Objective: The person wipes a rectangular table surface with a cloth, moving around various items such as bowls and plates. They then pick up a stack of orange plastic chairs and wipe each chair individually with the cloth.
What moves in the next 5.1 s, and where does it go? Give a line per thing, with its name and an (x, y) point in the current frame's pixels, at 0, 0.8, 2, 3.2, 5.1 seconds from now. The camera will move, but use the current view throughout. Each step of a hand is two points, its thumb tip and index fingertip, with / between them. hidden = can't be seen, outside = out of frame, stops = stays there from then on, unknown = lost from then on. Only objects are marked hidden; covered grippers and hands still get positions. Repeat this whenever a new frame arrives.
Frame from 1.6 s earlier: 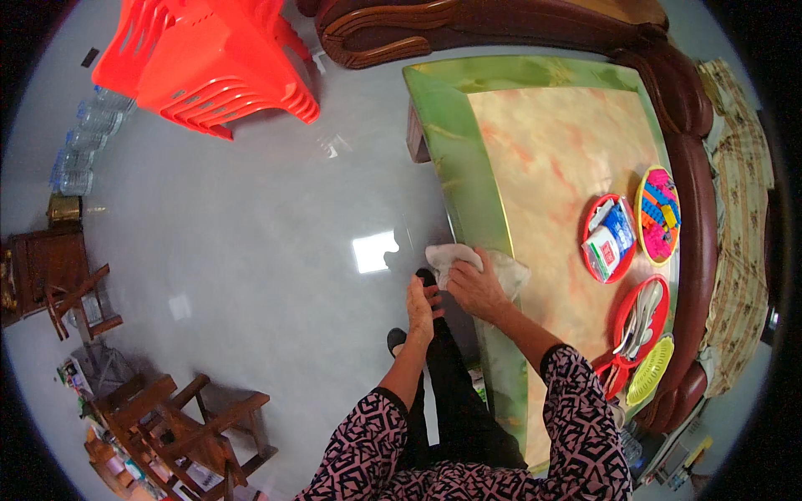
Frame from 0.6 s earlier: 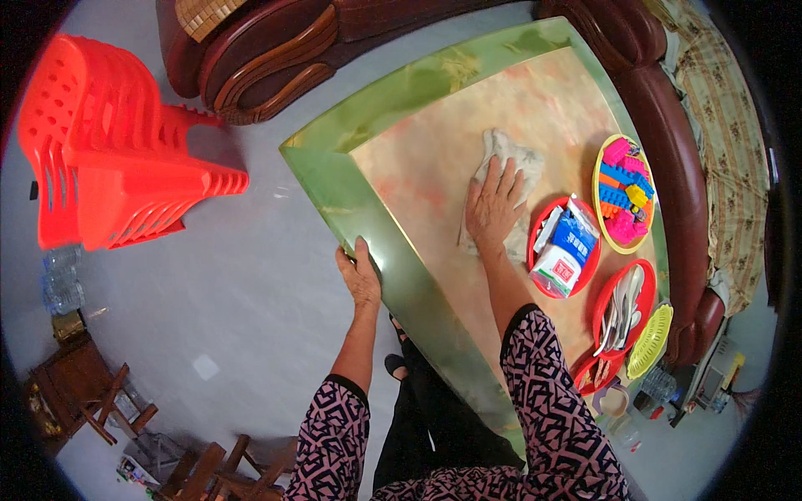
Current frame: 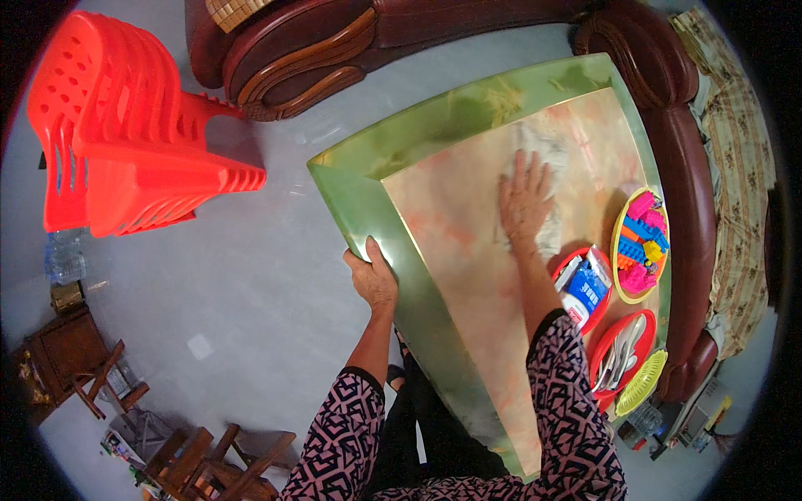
white cloth: (531, 182) (458, 129) (439, 314) (444, 282) (401, 186)
left hand: (366, 240)/(355, 248) (370, 249)/(358, 254) (376, 305)/(391, 302) (333, 324)/(343, 319) (293, 284)/(300, 283)
right hand: (496, 182)/(511, 154) (427, 136)/(430, 106) (419, 339)/(415, 327) (441, 315)/(436, 303) (392, 212)/(393, 182)

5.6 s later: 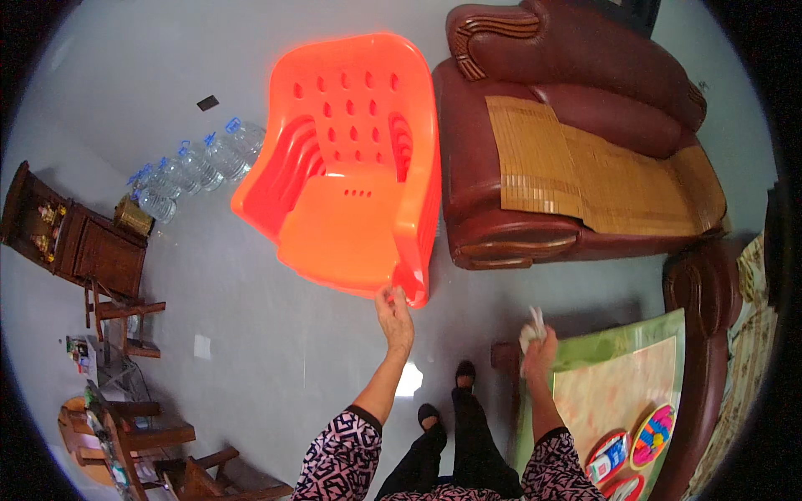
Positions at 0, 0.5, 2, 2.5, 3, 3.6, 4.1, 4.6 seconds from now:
white cloth: (533, 331) (406, 194) (415, 191) (433, 133) (390, 52) (282, 81) (405, 93) (355, 105)
left hand: (395, 290)/(391, 288) (392, 209)/(388, 218) (424, 233)/(413, 223) (434, 246)/(416, 228) (262, 200)/(245, 201) (266, 194)/(248, 203) (270, 201)/(252, 203) (269, 196)/(256, 199)
right hand: (531, 339)/(538, 327) (403, 213)/(399, 202) (418, 208)/(411, 193) (428, 147)/(421, 135) (379, 63)/(377, 53) (276, 101)/(264, 89) (390, 103)/(391, 86) (334, 107)/(349, 97)

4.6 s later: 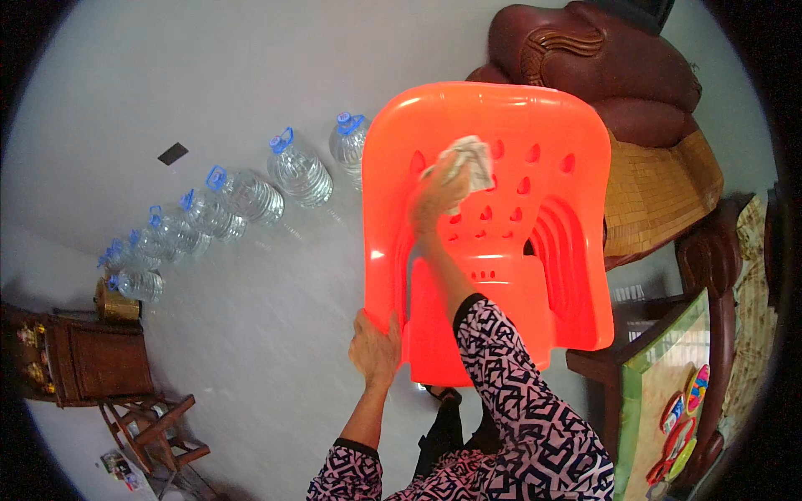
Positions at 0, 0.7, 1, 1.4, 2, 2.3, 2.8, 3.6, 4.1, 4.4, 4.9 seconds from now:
white cloth: (465, 168) (362, 265) (367, 234) (369, 337) (419, 144) (438, 170) (462, 255) (498, 230) (446, 314) (480, 166) (535, 257)
left hand: (387, 316)/(361, 319) (337, 309)/(339, 305) (338, 306)/(340, 304) (307, 321)/(335, 305) (384, 312)/(354, 307) (387, 315)/(355, 308) (385, 316)/(351, 308) (375, 316)/(345, 310) (378, 309)/(348, 305) stops
right hand: (431, 169)/(454, 156) (355, 292)/(346, 275) (359, 263)/(349, 246) (370, 359)/(363, 343) (405, 174)/(401, 158) (422, 192)/(421, 182) (454, 263)/(453, 255) (485, 240)/(485, 229) (451, 306)/(445, 297) (468, 181)/(474, 163) (519, 261)/(521, 249)

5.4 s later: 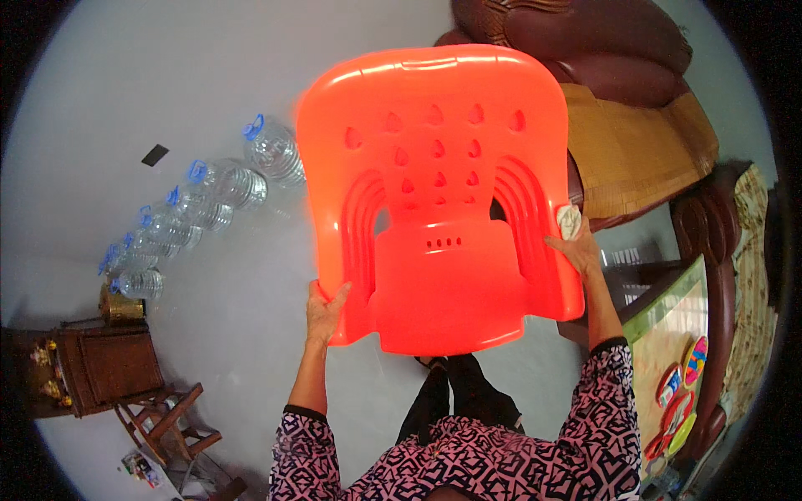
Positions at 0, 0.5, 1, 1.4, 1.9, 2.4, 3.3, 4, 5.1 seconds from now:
white cloth: (569, 222) (600, 213) (651, 218) (675, 245) (667, 273) (636, 284) (613, 292) (609, 294) (559, 277)
orange plastic chair: (441, 210) (450, 201) (455, 205) (504, 229) (540, 237) (538, 223) (509, 258) (504, 270) (539, 263)
left hand: (350, 284)/(331, 279) (333, 293)/(329, 278) (276, 327)/(276, 293) (198, 329)/(206, 287) (267, 285)/(276, 246) (405, 276)/(404, 255) (402, 329)/(394, 321) (404, 348)/(395, 341) (451, 348)/(444, 308)
right hand: (548, 240)/(575, 219) (579, 237)/(591, 201) (622, 247)/(639, 203) (655, 274)/(665, 226) (647, 288)/(655, 261) (618, 294)/(638, 271) (597, 301)/(612, 282) (595, 303)/(608, 288) (538, 277)/(552, 264)

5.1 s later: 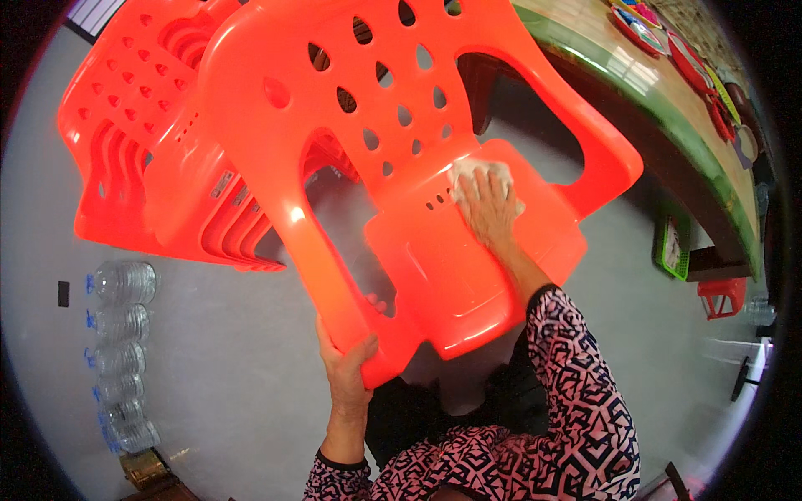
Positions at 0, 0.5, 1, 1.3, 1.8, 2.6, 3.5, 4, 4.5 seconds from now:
white cloth: (484, 185) (407, 225) (492, 200) (485, 166) (527, 238) (443, 281) (444, 300) (438, 223) (444, 304)
left hand: (375, 337)/(343, 293) (366, 300)/(338, 265) (354, 307)/(330, 269) (349, 303)/(327, 264) (336, 296)/(315, 260) (358, 300)/(331, 266) (360, 295)/(334, 263) (362, 300)/(337, 267) (347, 286)/(343, 262)
right hand: (461, 200)/(466, 177) (393, 252)/(385, 228) (473, 222)/(469, 199) (464, 182)/(466, 159) (503, 252)/(512, 230) (430, 310)/(420, 288) (436, 326)/(417, 307) (419, 238)/(415, 216) (445, 307)/(435, 287)

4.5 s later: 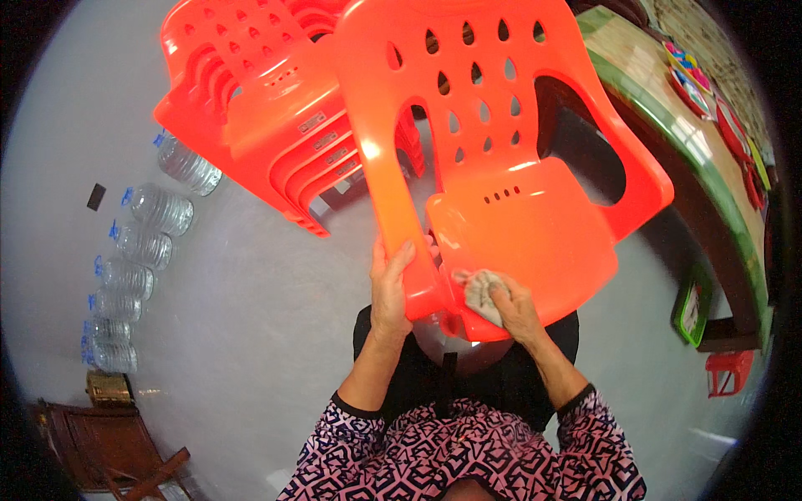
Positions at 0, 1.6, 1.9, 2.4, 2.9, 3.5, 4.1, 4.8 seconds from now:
white cloth: (484, 296) (370, 142) (376, 177) (365, 77) (363, 40) (429, 13) outside (449, 52)
orange plastic chair: (493, 163) (480, 163) (479, 161) (478, 156) (477, 152) (483, 155) (497, 150) (503, 146)
left hand: (406, 243)/(406, 225) (395, 248)/(413, 234) (409, 227)/(381, 203) (443, 237)/(384, 198) (439, 240)/(384, 200) (438, 236)/(385, 193) (431, 239)/(376, 198) (436, 243)/(383, 197)
right hand: (483, 299)/(479, 277) (369, 153)/(358, 137) (375, 186)/(364, 171) (363, 90)/(345, 69) (357, 52)/(347, 24) (412, 15)/outside outside (429, 61)/(442, 32)

